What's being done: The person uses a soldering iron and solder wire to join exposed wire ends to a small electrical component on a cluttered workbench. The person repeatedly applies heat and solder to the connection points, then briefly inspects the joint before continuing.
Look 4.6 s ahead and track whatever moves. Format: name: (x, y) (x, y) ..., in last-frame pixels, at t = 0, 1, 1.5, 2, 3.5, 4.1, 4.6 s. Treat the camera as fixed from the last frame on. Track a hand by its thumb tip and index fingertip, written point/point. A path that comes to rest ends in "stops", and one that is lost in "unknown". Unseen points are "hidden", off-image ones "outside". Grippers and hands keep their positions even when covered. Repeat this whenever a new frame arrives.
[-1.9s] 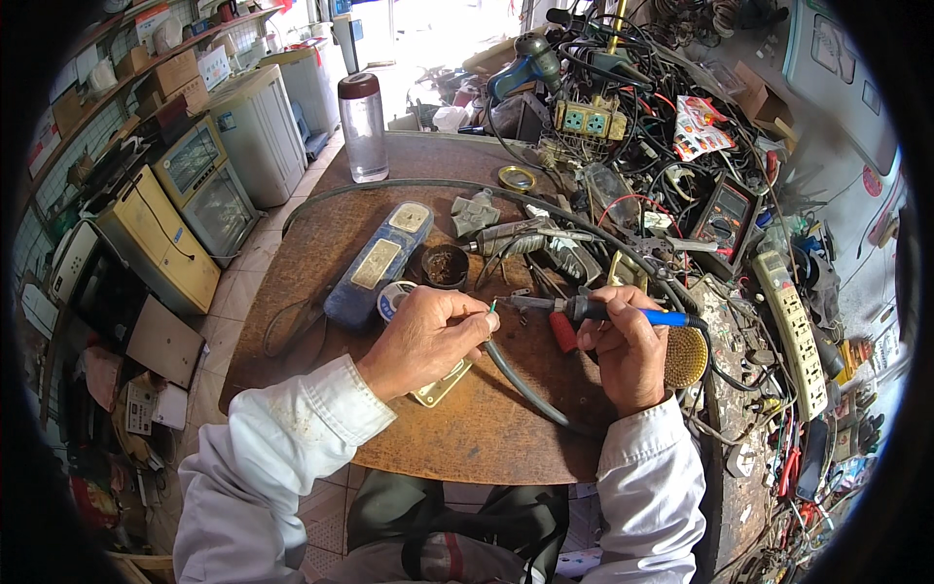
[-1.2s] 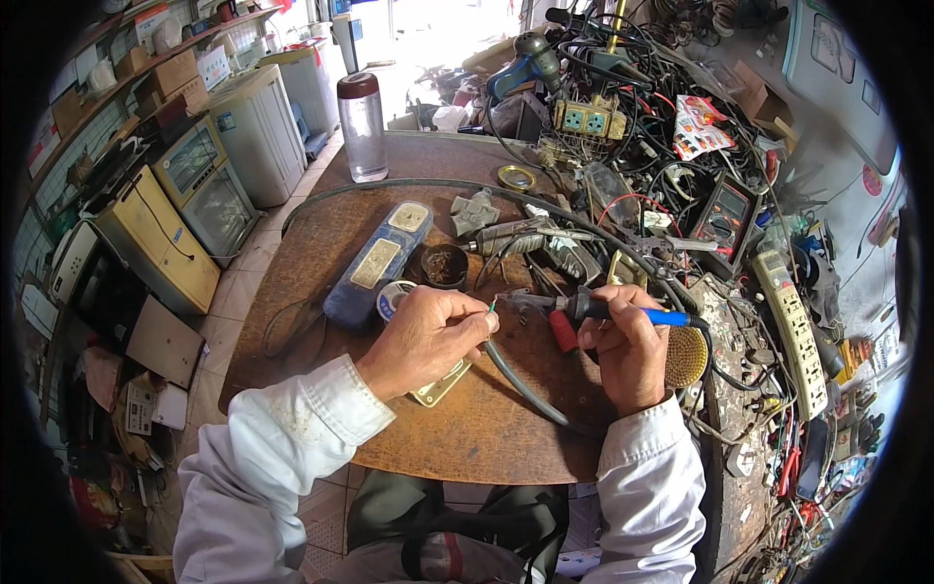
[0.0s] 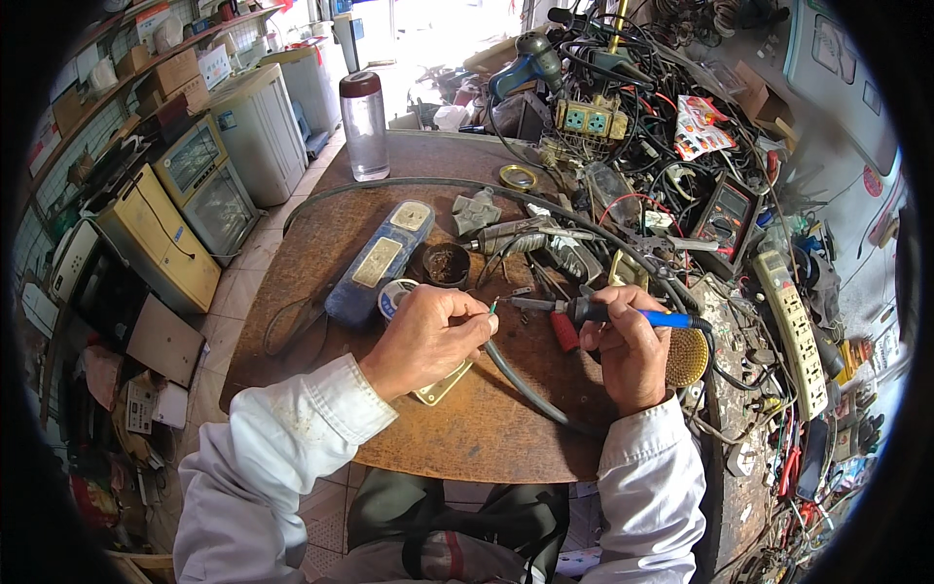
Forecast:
blue-handled soldering iron: (593, 311) (593, 308) (594, 307) (603, 303) (609, 298) (625, 285) (651, 277)
thick gray cable with stripped wire ends: (524, 390) (524, 389) (525, 389) (530, 388) (538, 379) (546, 397) (565, 444)
left hand: (496, 322)/(492, 329) (498, 319)/(492, 326) (497, 319)/(490, 325) (497, 332)/(491, 322) (483, 311)/(497, 311) (505, 338)/(534, 316) (529, 412)/(557, 417)
right hand: (618, 305)/(602, 302) (619, 304)/(603, 301) (621, 303)/(603, 299) (629, 299)/(612, 293) (641, 293)/(620, 291) (662, 282)/(640, 276) (678, 277)/(656, 266)

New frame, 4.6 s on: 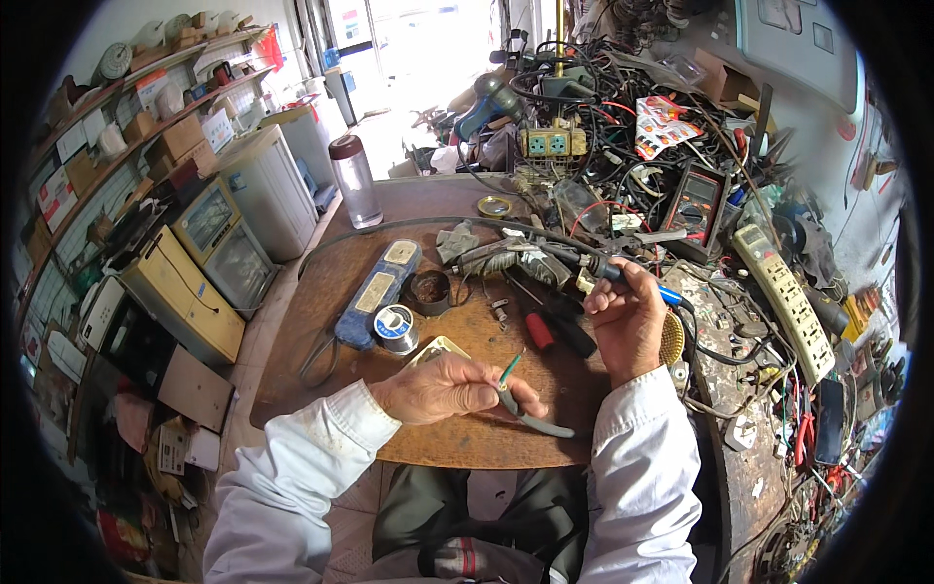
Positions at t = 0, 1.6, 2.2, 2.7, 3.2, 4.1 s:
blue-handled soldering iron: (610, 272) (596, 317) stops
left hand: (496, 395)/(528, 401) (490, 359)/(476, 351) stops
right hand: (636, 266)/(614, 261) (624, 306)/(606, 309) (621, 307)/(602, 308) (620, 308)/(602, 308) (621, 313)/(604, 309) (622, 315)/(605, 310)

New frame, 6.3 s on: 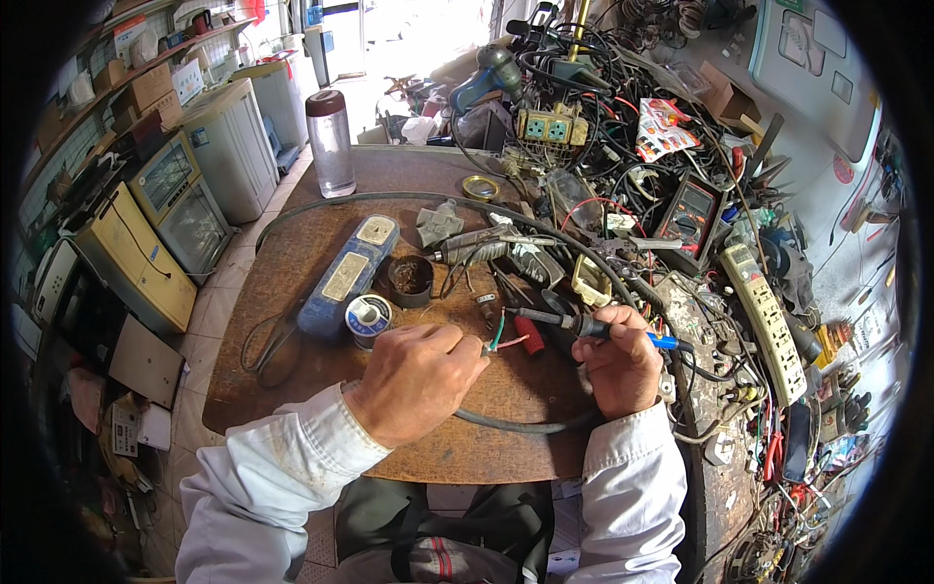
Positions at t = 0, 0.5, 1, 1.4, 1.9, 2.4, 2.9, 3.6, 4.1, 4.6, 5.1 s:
blue-handled soldering iron: (591, 327) (592, 327) (591, 326) (591, 327) (591, 326) (608, 309) (612, 310) (770, 383) (783, 415) (758, 405) (708, 376)
thick gray cable with stripped wire ends: (520, 428) (520, 427) (520, 427) (520, 427) (520, 427) (509, 424) (508, 428) (595, 402) (757, 211) outside (507, 515)
left hand: (477, 367)/(469, 351) (479, 366)/(469, 352) (477, 366)/(467, 353) (477, 366)/(465, 354) (479, 366)/(469, 353) (483, 343)/(483, 329) (482, 341)/(487, 342) (481, 247)/(513, 254) outside (147, 83)/(203, 82) (515, 376)/(505, 377)
right hand: (622, 328)/(606, 317) (621, 329)/(604, 319) (623, 327)/(604, 318) (622, 329)/(602, 320) (623, 327)/(605, 319) (645, 315)/(625, 300) (644, 317)/(624, 299) (791, 412)/(784, 378) (799, 442)/(797, 413) (780, 431)/(775, 400) (745, 393)/(729, 366)

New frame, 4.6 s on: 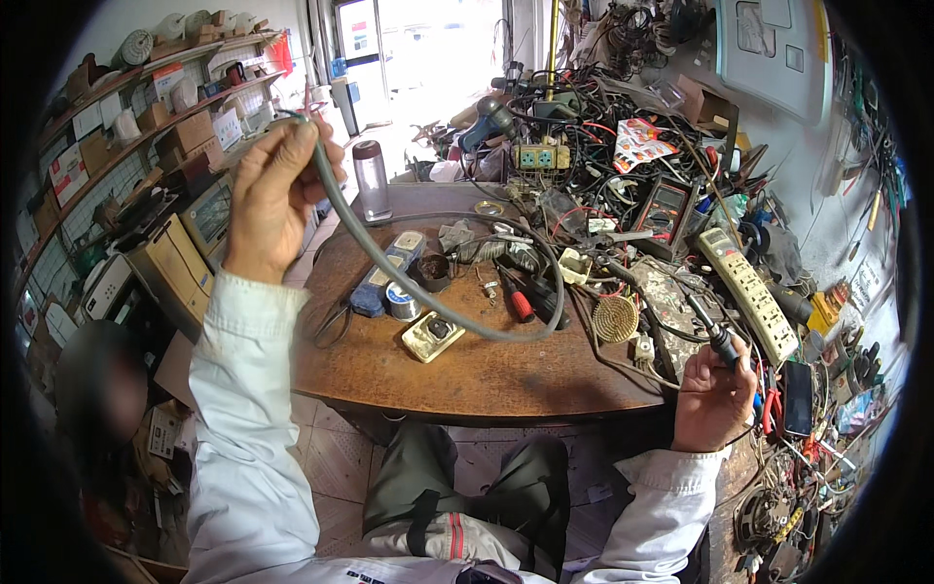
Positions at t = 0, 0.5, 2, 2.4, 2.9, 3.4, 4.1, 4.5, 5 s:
blue-handled soldering iron: (719, 340) (660, 316) (550, 266) (551, 270) stops
thick gray cable with stripped wire ends: (413, 291) (492, 406) (480, 391) (478, 393) (479, 396) (466, 397) stops
left hand: (299, 129)/(322, 133) (492, 301)/(489, 310) (465, 289)/(477, 296) (462, 291)/(470, 298) (464, 295)/(470, 303) (431, 312)/(432, 323) (384, 268)/(387, 265) (414, 261)/(416, 257) (445, 277)/(439, 271)
right hand: (748, 362)/(736, 334) (696, 325)/(679, 306) (574, 257)/(556, 257) (572, 261)/(558, 263) stops

